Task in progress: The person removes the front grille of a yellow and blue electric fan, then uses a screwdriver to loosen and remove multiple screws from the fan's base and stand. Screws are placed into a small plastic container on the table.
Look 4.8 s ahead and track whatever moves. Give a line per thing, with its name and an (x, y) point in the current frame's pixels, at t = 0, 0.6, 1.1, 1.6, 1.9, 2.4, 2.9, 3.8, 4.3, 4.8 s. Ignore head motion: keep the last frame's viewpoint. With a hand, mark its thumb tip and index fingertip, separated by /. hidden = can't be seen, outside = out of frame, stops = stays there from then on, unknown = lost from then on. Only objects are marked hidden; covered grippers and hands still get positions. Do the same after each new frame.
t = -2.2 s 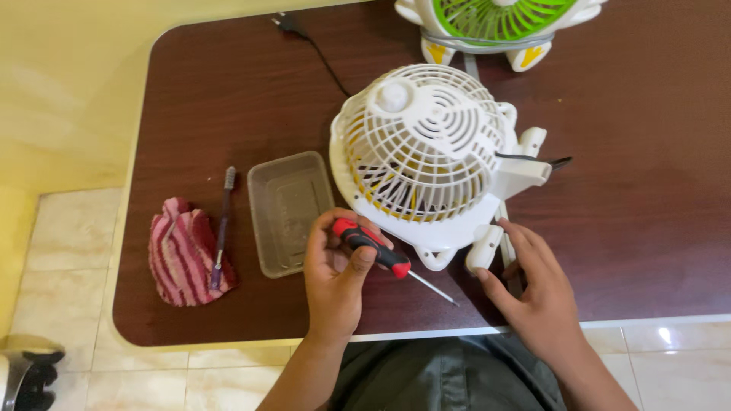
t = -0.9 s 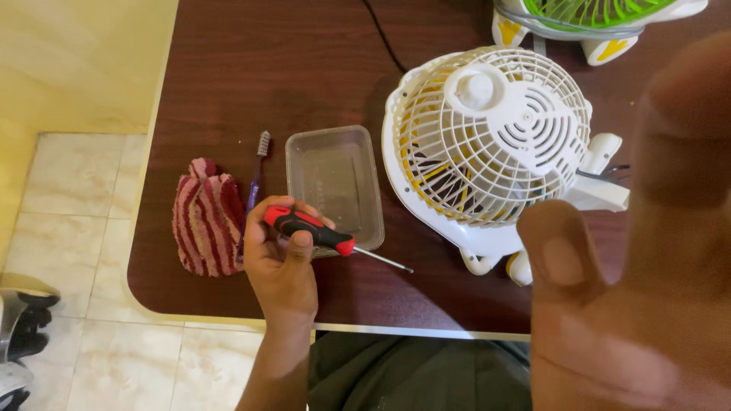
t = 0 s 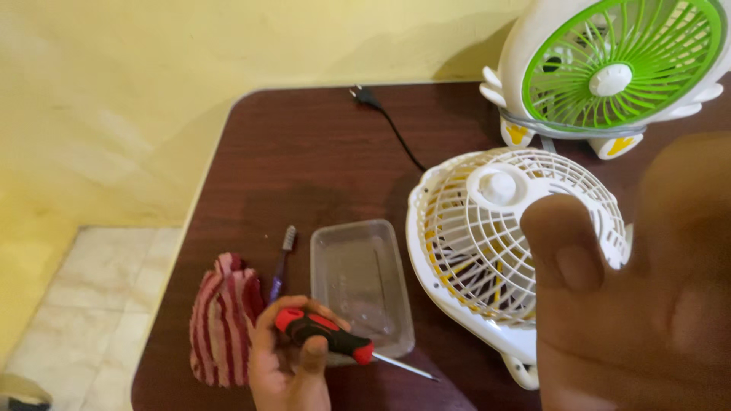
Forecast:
red and black screwdriver: (346, 344) (348, 341) (343, 338) (318, 336) (294, 331) (264, 306) (270, 307) (281, 305) (285, 302) (278, 302)
left hand: (320, 343)/(303, 300) (322, 337)/(303, 301) (321, 335)/(306, 299) (296, 335)/(281, 298) (260, 330)/(252, 297) (224, 298)/(228, 274) (240, 306)/(239, 273) (280, 311)/(263, 269) (284, 306)/(267, 266) (255, 298)/(250, 266)
right hand: (577, 238)/(600, 187) (547, 226)/(570, 173) (505, 249)/(521, 195) (466, 334)/(472, 277) outside/(432, 394) (386, 379)/(378, 323) (392, 355)/(385, 333) (392, 357)/(384, 333) (393, 356)/(386, 333) (394, 354)/(391, 331)

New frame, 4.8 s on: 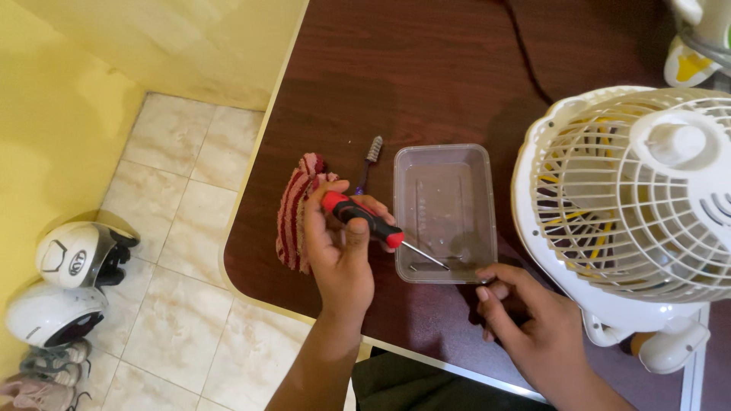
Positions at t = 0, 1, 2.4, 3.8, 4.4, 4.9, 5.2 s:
red and black screwdriver: (379, 228) (417, 249) (422, 264) (520, 287) (574, 304) (588, 305) (583, 305)
white fan with yellow grille: (645, 203) (645, 203) (645, 203) (645, 203) (642, 201) (634, 197) (659, 187)
small metal screw: (450, 269) (496, 294) (497, 297) (656, 346) (719, 385) outside outside
left hand: (361, 221)/(348, 185) (387, 249)/(375, 203) (399, 268)/(373, 216) (484, 280)/(480, 248) (536, 292)/(535, 262) (549, 288)/(553, 264) (545, 286)/(550, 263)
right hand: (481, 297)/(480, 274) (487, 302)/(486, 278) (499, 303)/(498, 292) (655, 367)/(682, 338) outside outside outside

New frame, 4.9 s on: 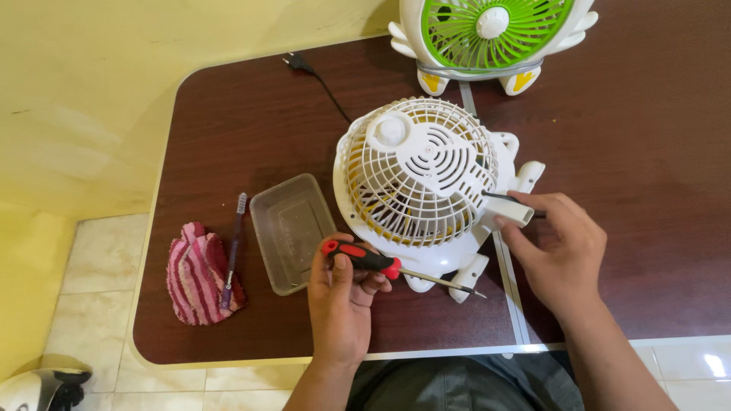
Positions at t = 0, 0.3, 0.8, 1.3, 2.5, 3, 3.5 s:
red and black screwdriver: (377, 263) (376, 264) (353, 260) (355, 258) (427, 242) (441, 249) (452, 252)
white fan with yellow grille: (418, 178) (432, 167) (437, 167) (433, 171) (441, 170) stops
small metal screw: (481, 296) (479, 296) (453, 285) (458, 285) (464, 256) (465, 256) hidden
left hand: (338, 257)/(350, 241) (339, 257)/(350, 241) (316, 255)/(328, 241) (316, 256)/(329, 241) (436, 259)/(409, 211) (454, 272)/(427, 221) (470, 280)/(448, 223)
right hand: (502, 218)/(514, 198) (487, 227)/(508, 220) (443, 269)/(458, 230) (495, 279)/(495, 256) (474, 291)/(477, 265) stops

